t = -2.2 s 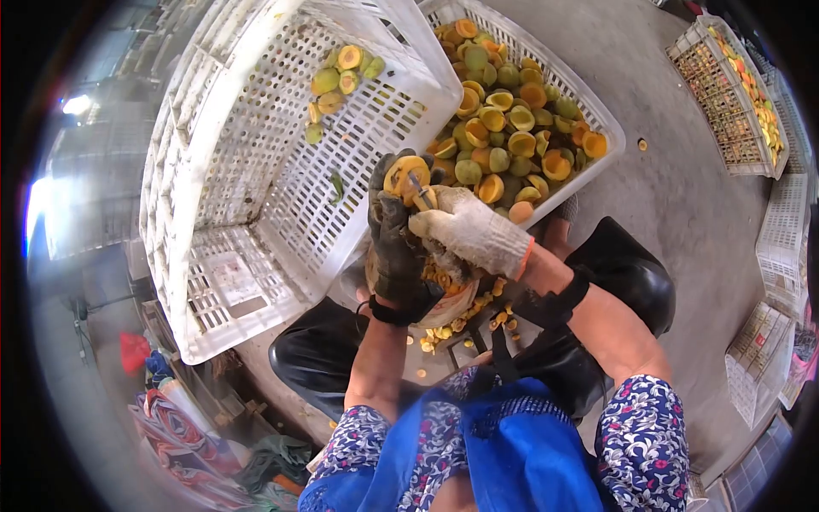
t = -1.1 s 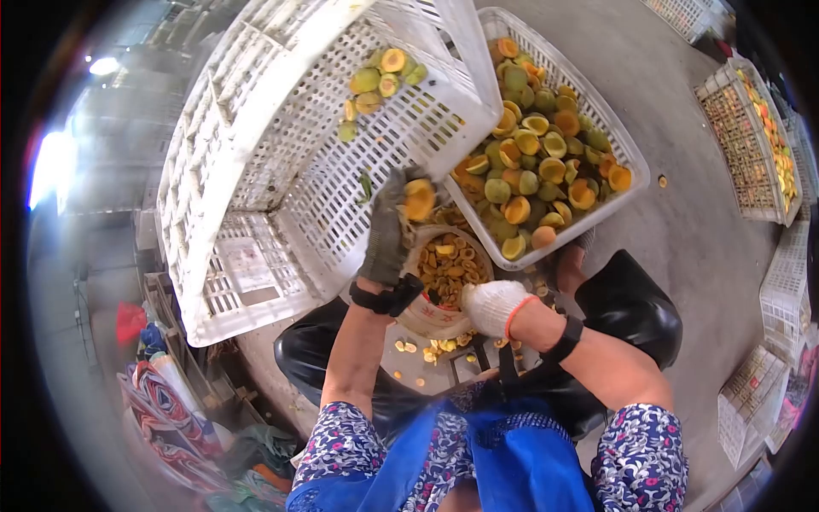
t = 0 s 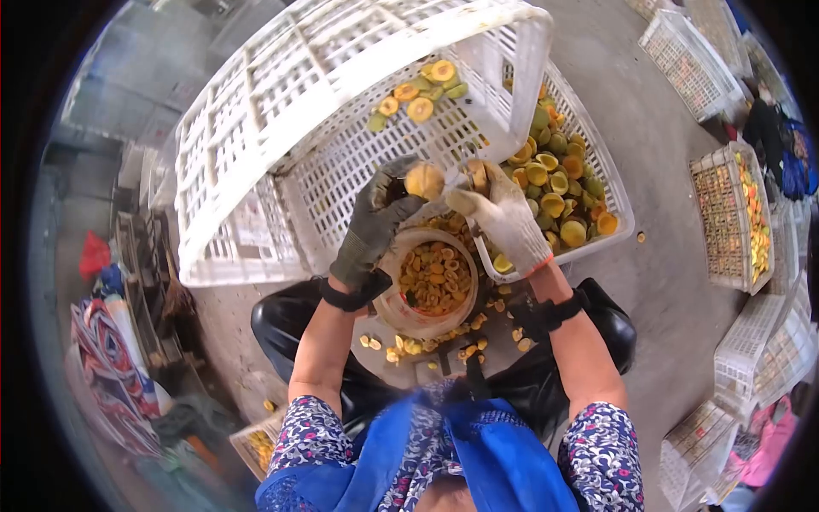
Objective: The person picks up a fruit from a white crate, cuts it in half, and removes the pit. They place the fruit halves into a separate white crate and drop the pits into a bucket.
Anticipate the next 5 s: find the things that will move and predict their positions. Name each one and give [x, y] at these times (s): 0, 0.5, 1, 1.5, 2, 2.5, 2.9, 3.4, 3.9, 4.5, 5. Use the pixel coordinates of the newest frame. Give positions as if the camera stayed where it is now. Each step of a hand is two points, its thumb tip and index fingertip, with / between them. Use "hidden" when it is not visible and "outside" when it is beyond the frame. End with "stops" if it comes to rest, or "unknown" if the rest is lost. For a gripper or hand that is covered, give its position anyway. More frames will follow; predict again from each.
metal pitting knife: [468, 177] [403, 184] [415, 158] [383, 174] [380, 189] [381, 206] [390, 213] hidden hidden [437, 209] [437, 211]
orange fruit half: [424, 180] [377, 219] [325, 178] [322, 183] [343, 182] [359, 196] [371, 199] [361, 215] hidden hidden hidden
brownish-orange fruit half: hidden hidden hidden [407, 154] [407, 154] [407, 154] [407, 154] [407, 154] [410, 166] [416, 188] [423, 193]
left hand: [418, 194]/[415, 159] [396, 239]/[385, 196] [323, 183]/[335, 161] [310, 181]/[338, 160] [330, 180]/[360, 160] [349, 188]/[372, 177] [350, 178]/[382, 178] [351, 184]/[372, 204] [426, 153]/[424, 130] [393, 186]/[413, 167] [410, 195]/[419, 175]
right hand: [459, 198]/[465, 173] [389, 218]/[394, 197] [400, 166]/[409, 163] [376, 194]/[381, 164] [382, 209]/[388, 195] [383, 225]/[383, 212] [392, 227]/[399, 222] [396, 286]/[401, 291] [437, 297]/[446, 292] [443, 238]/[448, 230] [447, 243]/[449, 234]

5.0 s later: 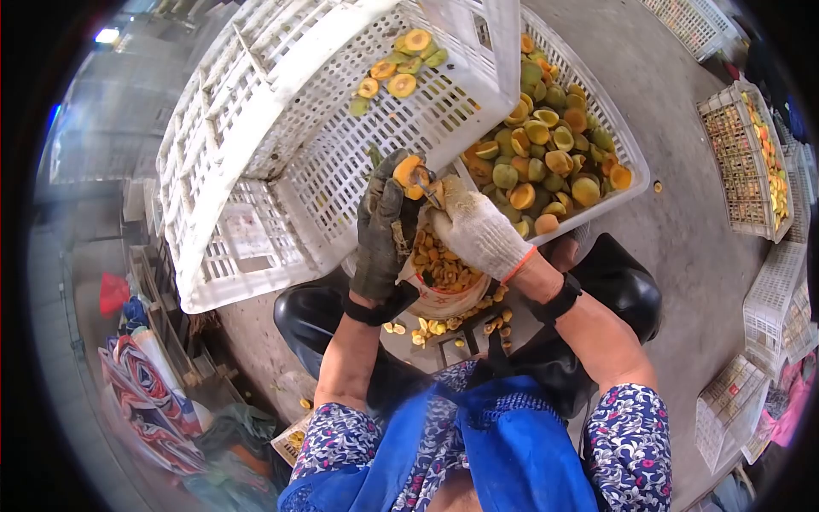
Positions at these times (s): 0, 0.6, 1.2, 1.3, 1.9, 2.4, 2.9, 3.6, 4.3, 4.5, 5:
metal pitting knife: [430, 191] [424, 201] [418, 235] [416, 233] [442, 192] [463, 160] [457, 173] [436, 211] [437, 281] [437, 276] [439, 264]
brownish-orange fruit half: [409, 174] [412, 186] [409, 213] [402, 210] hidden hidden hidden hidden hidden hidden hidden
yellow-green fruit half: [402, 86] [402, 86] [402, 86] [402, 86] [403, 85] [431, 130] [440, 158] [426, 191] [384, 197] [440, 153] hidden
yellow fruit pit: hidden hidden hidden hidden hidden hidden hidden hidden [427, 272] [440, 272] [430, 253]
left hand: [393, 180]/[402, 155] [386, 179]/[412, 165] [395, 179]/[415, 202] [381, 176]/[403, 195] [401, 82]/[385, 77] [425, 132]/[421, 116] [440, 181]/[422, 150] [397, 166]/[430, 174] [365, 170]/[390, 179] [392, 127]/[427, 126] [373, 87]/[358, 85]
right hand: [446, 223]/[447, 213] [430, 230]/[433, 220] [422, 264]/[424, 272] [424, 271]/[427, 281] [450, 277]/[458, 266] [461, 191]/[470, 174] [465, 204]/[469, 197] [442, 228]/[444, 219] [435, 300]/[430, 289] [458, 286]/[454, 280] [448, 278]/[448, 270]

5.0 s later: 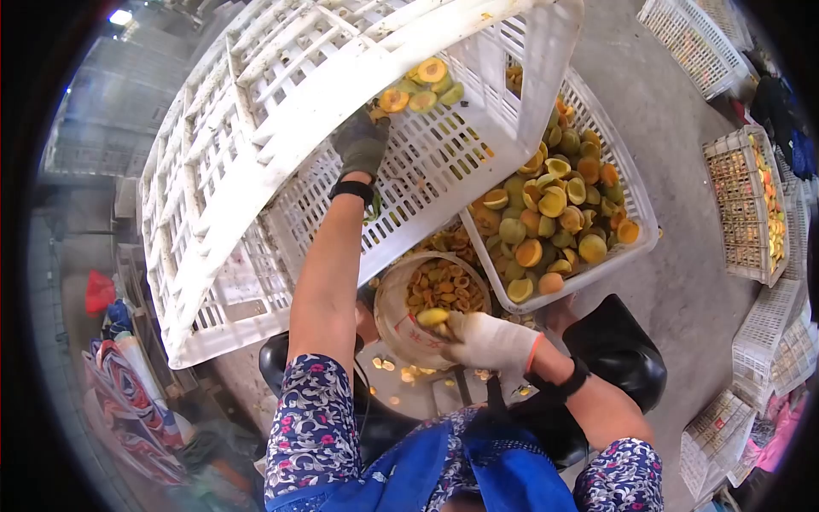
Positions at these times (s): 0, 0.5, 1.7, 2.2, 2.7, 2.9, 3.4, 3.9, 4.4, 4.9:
metal pitting knife: [442, 329] [453, 246] [443, 284] [436, 308] [444, 288] [446, 279] [454, 258] [435, 272] [428, 276] [435, 272]
small yellow fruit half: [377, 114] [419, 225] [431, 273] [396, 261] hidden hidden hidden hidden hidden hidden
small green fruit half: [362, 142] [362, 142] [362, 142] [362, 142] [375, 169] [382, 184] [407, 236] [407, 265] [387, 260] [418, 261]
yellow fruit pit: hidden hidden hidden [431, 295] [442, 327] [470, 337] [459, 241] [439, 254] hidden hidden
left hand: [378, 118]/[362, 114] [422, 239]/[418, 202] [393, 234]/[440, 252] [363, 231]/[390, 241] [367, 131]/[355, 117] [371, 139]/[362, 129] [384, 235]/[397, 206] [397, 269]/[401, 236] [375, 271]/[376, 235] [409, 270]/[406, 237]
right hand: [450, 345]/[450, 335] [455, 283]/[461, 267] [451, 308]/[455, 295] [441, 343]/[438, 339] [466, 338]/[471, 330] [483, 351]/[486, 343] [453, 290]/[458, 268] [438, 313]/[446, 287] [446, 315]/[444, 302] [450, 307]/[452, 298]

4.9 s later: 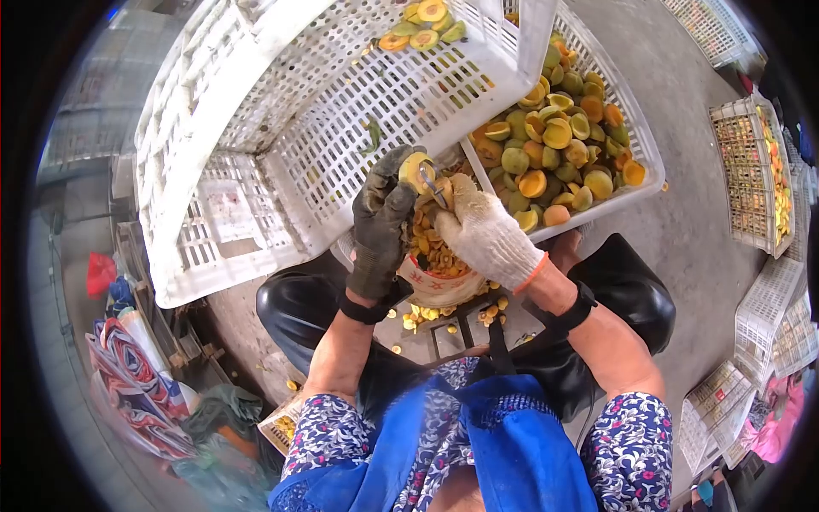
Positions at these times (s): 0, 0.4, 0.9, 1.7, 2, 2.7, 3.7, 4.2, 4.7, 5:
metal pitting knife: [435, 189] [437, 202] [441, 226] hidden hidden [466, 172] [455, 203] [449, 230] [461, 204] [468, 189]
small green fruit half: [417, 172] [427, 182] [428, 208] hidden hidden hidden hidden hidden hidden hidden
green fruit half: hidden hidden hidden hidden hidden [448, 153] [439, 184] [425, 211] [442, 155] [557, 125]
left hand: [407, 180]/[405, 152] [414, 185]/[423, 161] [407, 159]/[436, 196] [424, 34]/[415, 21] [437, 47]/[427, 32] [452, 173]/[438, 139] [422, 153]/[458, 167] [425, 165]/[447, 205] [419, 108]/[464, 121] [426, 34]/[417, 16]
right hand: [451, 227]/[453, 216] [437, 230]/[440, 212] [438, 249]/[443, 256] [481, 264]/[485, 254] [470, 277]/[475, 269] [473, 203]/[477, 198] [460, 234]/[459, 228] [453, 259]/[451, 266] [472, 283]/[470, 281] [473, 275]/[481, 267]

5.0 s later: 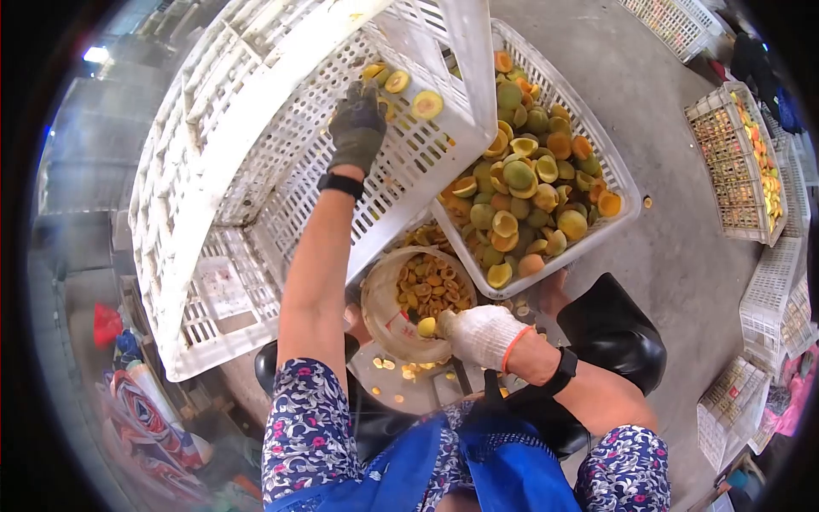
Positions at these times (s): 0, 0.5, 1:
metal pitting knife: [429, 264] [437, 238] [428, 236]
yellow fruit half: [385, 110] [387, 184] [407, 224]
left hand: [382, 99]/[372, 81] [382, 187]/[386, 168] [408, 247]/[393, 214]
right hand: [449, 337]/[457, 328] [426, 282]/[430, 262] [427, 271]/[433, 258]

